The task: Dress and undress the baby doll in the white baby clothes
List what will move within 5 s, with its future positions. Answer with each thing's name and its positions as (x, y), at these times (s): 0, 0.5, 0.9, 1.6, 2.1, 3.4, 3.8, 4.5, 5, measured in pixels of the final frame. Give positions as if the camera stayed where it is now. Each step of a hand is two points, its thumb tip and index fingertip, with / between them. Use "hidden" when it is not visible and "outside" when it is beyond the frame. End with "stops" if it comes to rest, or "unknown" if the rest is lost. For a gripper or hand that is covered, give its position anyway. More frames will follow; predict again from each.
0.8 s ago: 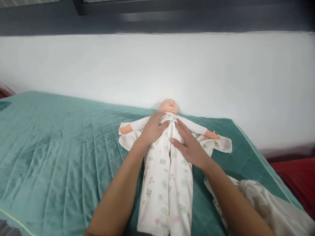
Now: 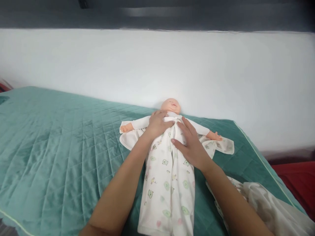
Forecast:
white printed baby pants: (168, 178) (173, 183) (175, 189) (177, 194) (179, 198) (178, 206) (177, 214) (179, 220) (177, 212)
left hand: (173, 122)/(170, 117) (187, 131)/(183, 133) (189, 134)/(173, 139) (146, 138)/(149, 145) (173, 161)/(165, 160) (163, 159)/(166, 159) (160, 185)/(155, 197) (158, 177)/(161, 180) (159, 163)/(160, 168)
right hand: (174, 141)/(177, 122) (179, 138)/(182, 130) (183, 139)/(189, 144) (181, 137)/(188, 142) (189, 137)/(194, 145) (194, 166)/(200, 170) (191, 161)/(197, 168) (195, 194)/(196, 196) (189, 188)/(194, 177)

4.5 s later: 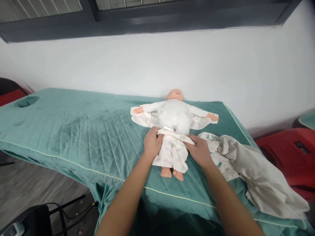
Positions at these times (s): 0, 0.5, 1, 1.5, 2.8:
white printed baby pants: (172, 150) (171, 143) (170, 140) (170, 146) hidden
left hand: (159, 134)/(161, 136) (160, 126)/(160, 129) (159, 132)/(159, 133) (160, 145)/(161, 135) unknown
right hand: (183, 141)/(184, 144) (178, 136)/(183, 132) (178, 133)/(183, 132) (179, 151)/(183, 153) unknown

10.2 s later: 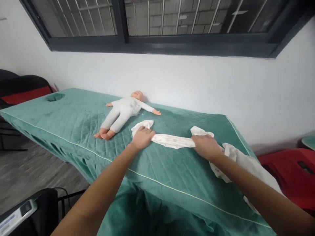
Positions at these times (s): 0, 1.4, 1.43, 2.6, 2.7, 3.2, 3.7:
white printed baby pants: (173, 141) (169, 136) stops
white baby shirt: (143, 127) (136, 124) stops
left hand: (151, 137)/(152, 138) (146, 132)/(146, 131) stops
right hand: (195, 144)/(194, 145) (192, 139)/(192, 136) stops

